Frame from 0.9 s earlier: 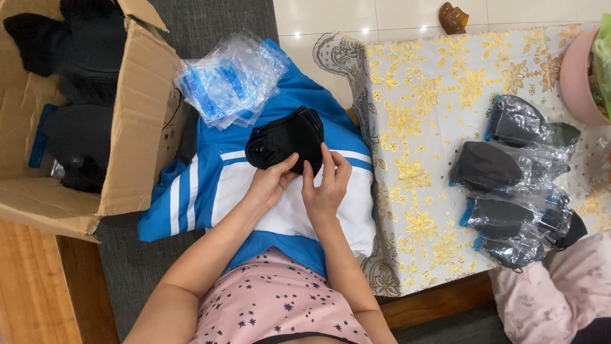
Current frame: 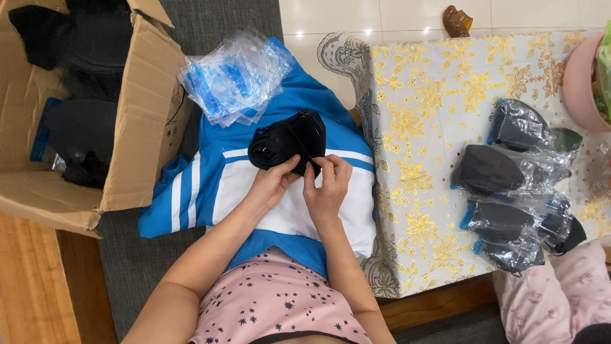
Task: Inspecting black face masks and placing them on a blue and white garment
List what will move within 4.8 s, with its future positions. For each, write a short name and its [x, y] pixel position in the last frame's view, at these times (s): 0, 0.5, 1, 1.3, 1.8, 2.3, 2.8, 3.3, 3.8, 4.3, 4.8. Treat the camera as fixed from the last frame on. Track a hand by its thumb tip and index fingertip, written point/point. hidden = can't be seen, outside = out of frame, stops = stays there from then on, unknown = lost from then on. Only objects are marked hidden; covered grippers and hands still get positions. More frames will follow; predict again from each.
black face mask: hidden [305, 143] [397, 132] [395, 131] [396, 134] [396, 134] [396, 134] [396, 134] hidden hidden hidden
black face mask: hidden hidden hidden hidden hidden hidden hidden [307, 154] [396, 132] [393, 131] [403, 132]
right hand: [312, 162]/[314, 160] [325, 161]/[324, 159] [406, 147]/[407, 149] [403, 147]/[416, 146] [365, 150]/[365, 146] [326, 160]/[328, 147] [316, 166]/[319, 155] [328, 164]/[328, 159] [403, 149]/[407, 148] [401, 146]/[411, 149] [408, 150]/[415, 152]

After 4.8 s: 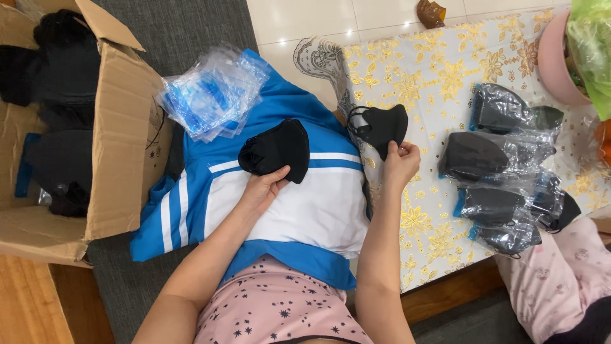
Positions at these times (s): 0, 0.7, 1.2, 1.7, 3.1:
black face mask: hidden hidden hidden [282, 150] [383, 125]
right hand: [393, 144]/[401, 145] [311, 159]/[309, 146] [304, 160]/[308, 137] [293, 170]/[292, 165] [396, 137]/[399, 135]

